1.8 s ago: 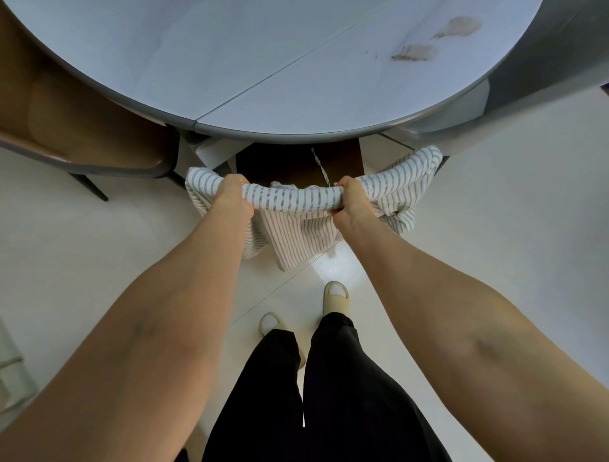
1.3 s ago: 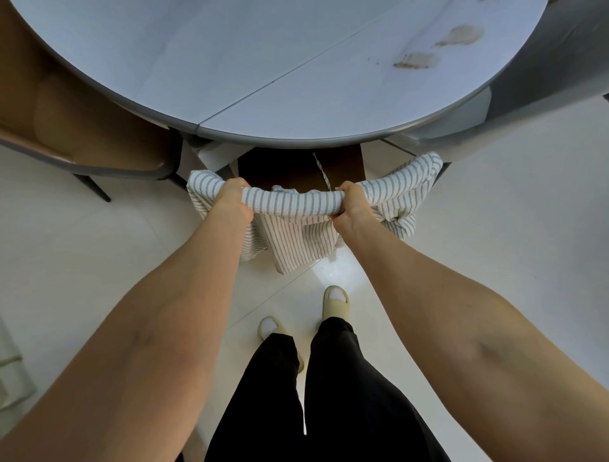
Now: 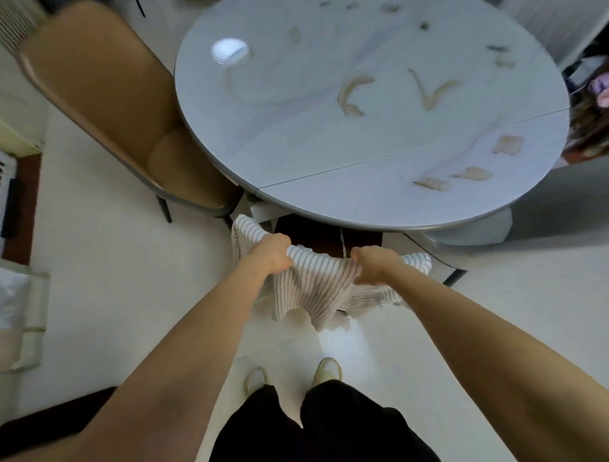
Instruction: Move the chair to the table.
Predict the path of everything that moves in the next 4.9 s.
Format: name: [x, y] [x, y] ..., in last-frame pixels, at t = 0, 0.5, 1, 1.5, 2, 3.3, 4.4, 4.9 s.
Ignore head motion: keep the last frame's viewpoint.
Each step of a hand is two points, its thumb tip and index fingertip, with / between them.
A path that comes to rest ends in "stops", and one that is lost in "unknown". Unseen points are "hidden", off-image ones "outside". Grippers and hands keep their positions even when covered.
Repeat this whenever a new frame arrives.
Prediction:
chair draped with a striped garment: [322, 269] [336, 276] [336, 282] [302, 279] stops
tan leather chair: [133, 129] [133, 129] [133, 129] [133, 129] [133, 129] [141, 109] [127, 138] [174, 139]
left hand: [291, 257]/[289, 249] [317, 271]/[323, 261] [316, 283]/[324, 266] [181, 229]/[188, 219] [0, 145]/[20, 132] [62, 26]/[73, 34] [33, 79]/[31, 79] [101, 66]/[109, 69]
right hand: [355, 275]/[352, 254] [372, 274]/[361, 261] [363, 285]/[358, 265] [265, 197]/[263, 203] [106, 131]/[112, 140] [41, 48]/[62, 44] [28, 98]/[39, 100] [104, 94]/[112, 94]

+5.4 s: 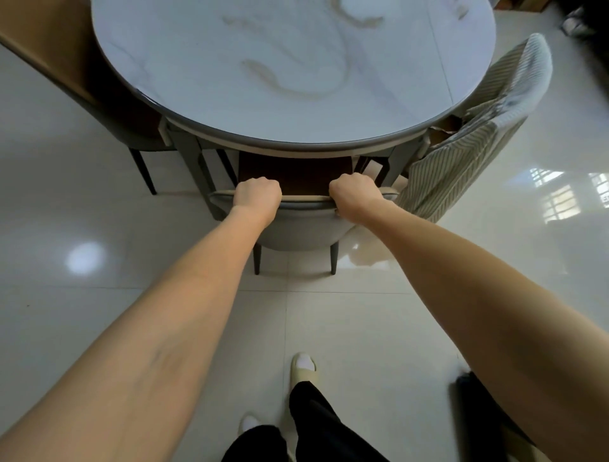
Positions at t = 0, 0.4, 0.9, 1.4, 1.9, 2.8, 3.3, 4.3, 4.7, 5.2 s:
tan leather chair: [304, 205] [314, 224] [309, 221] [310, 207] [310, 205] [303, 200] [302, 203] stops
left hand: [264, 206]/[267, 204] [299, 265]/[288, 245] [287, 234]/[292, 227] [282, 201]/[288, 195] [280, 196]/[286, 192] [270, 185]/[277, 183] stops
right hand: [341, 194]/[337, 194] [343, 253]/[337, 241] [342, 232]/[333, 228] [336, 198]/[327, 195] [333, 196]/[325, 193] [326, 185]/[319, 183] [326, 186]/[320, 184] [321, 200]/[320, 191] [343, 185]/[338, 186] [343, 185]/[338, 184]

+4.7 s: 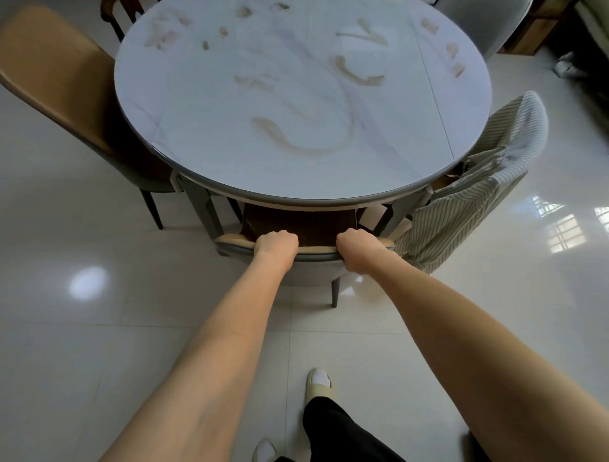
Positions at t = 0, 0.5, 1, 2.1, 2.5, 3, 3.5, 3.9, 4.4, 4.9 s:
tan leather chair: [310, 248] [310, 248] [265, 235] stops
tan leather chair: [81, 107] [81, 107] [81, 107] [81, 107] [81, 107] [84, 78] [70, 98] [37, 129] [65, 138] [89, 136]
left hand: [277, 253]/[285, 249] [277, 253]/[286, 249] [294, 261]/[294, 240] outside outside [26, 33]/[43, 38] outside/[8, 57] outside outside outside
right hand: [347, 252]/[342, 251] [347, 252]/[342, 249] [316, 242]/[319, 236] outside/[21, 57] outside/[10, 21] [11, 40]/[27, 38] outside outside outside outside

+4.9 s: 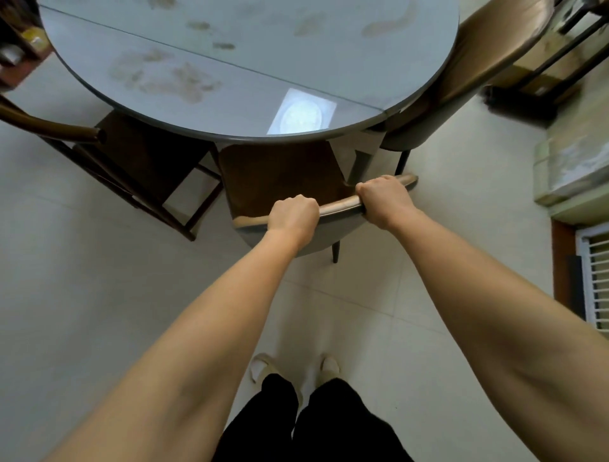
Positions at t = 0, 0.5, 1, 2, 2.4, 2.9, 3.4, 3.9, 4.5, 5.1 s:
tan leather chair: [309, 200] [305, 190] [303, 183] [289, 180] [293, 186] [292, 185] [292, 183] [292, 185] [74, 100] [74, 100]
left hand: [309, 219]/[311, 214] [291, 198]/[290, 191] [288, 182]/[292, 179] [265, 175]/[271, 174] [268, 179]/[274, 177] [271, 180]/[276, 178] [272, 183]/[276, 179] [270, 183]/[274, 179] [285, 184]/[277, 163] [45, 135]/[49, 138]
right hand: [362, 204]/[360, 198] [343, 176]/[339, 178] [338, 170]/[331, 174] [318, 169]/[312, 170] [325, 172]/[319, 175] [325, 174]/[318, 173] [334, 173]/[324, 170] [333, 172]/[325, 172] [308, 173]/[307, 163] [137, 119]/[144, 131]

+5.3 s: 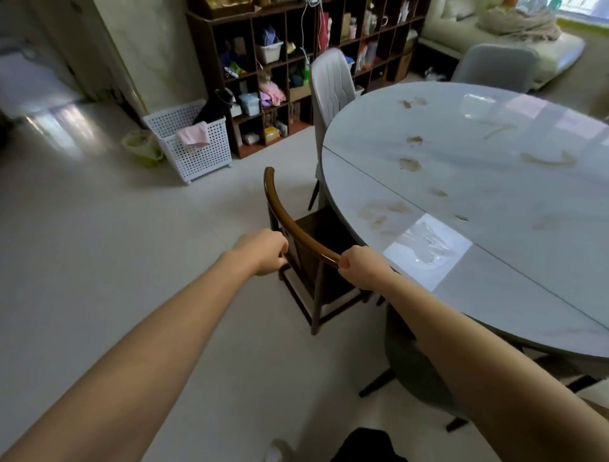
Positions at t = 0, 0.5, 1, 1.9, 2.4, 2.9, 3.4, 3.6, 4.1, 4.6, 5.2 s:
dark wooden chair with a curved back: [314, 252] [296, 242] [303, 237] [290, 228] [307, 221] [309, 228] [299, 224] [300, 220] [303, 219] [298, 219] [297, 216]
left hand: [287, 258]/[284, 255] [258, 197]/[267, 188] [267, 192]/[274, 195] [260, 180]/[262, 182] [284, 176]/[287, 178] [281, 197]/[293, 195] [275, 192]/[281, 193] [276, 190]/[282, 191] [283, 190]/[289, 191] [279, 194]/[287, 196] [277, 196]/[284, 198]
right hand: [341, 265]/[340, 272] [283, 211]/[289, 203] [280, 216]/[284, 213] [267, 200]/[267, 198] [291, 195]/[293, 192] [292, 210]/[296, 206] [279, 206]/[282, 207] [280, 201]/[283, 202] [285, 201]/[289, 202] [281, 206]/[285, 206] [278, 207]/[284, 206]

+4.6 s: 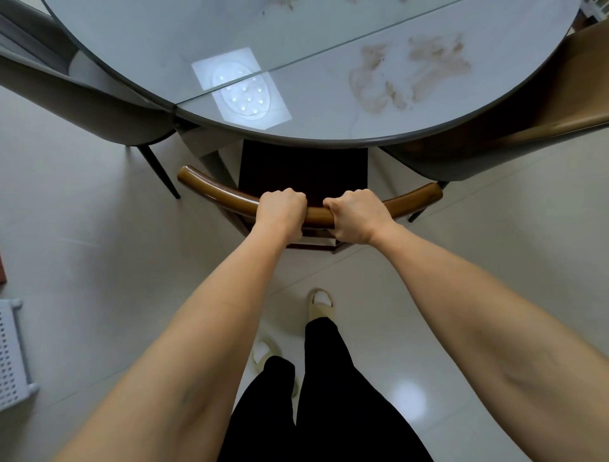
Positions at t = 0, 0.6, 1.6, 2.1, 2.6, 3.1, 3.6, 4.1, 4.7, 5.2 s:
dark wooden chair with a curved back: [309, 205] [309, 204] [306, 199] [295, 195] [299, 201] [297, 199] [298, 206] [310, 210] stops
left hand: [294, 218]/[297, 206] [297, 223]/[300, 212] [290, 212]/[295, 200] [274, 198]/[279, 189] [274, 207]/[283, 197] [272, 210]/[280, 200] [277, 219]/[282, 210] [212, 154]/[213, 146] outside outside
right hand: [328, 221]/[329, 216] [325, 226]/[329, 216] [333, 211]/[324, 204] [316, 196]/[307, 191] [318, 206]/[310, 199] [315, 213]/[306, 206] [309, 227]/[309, 214] [284, 150]/[291, 147] outside outside

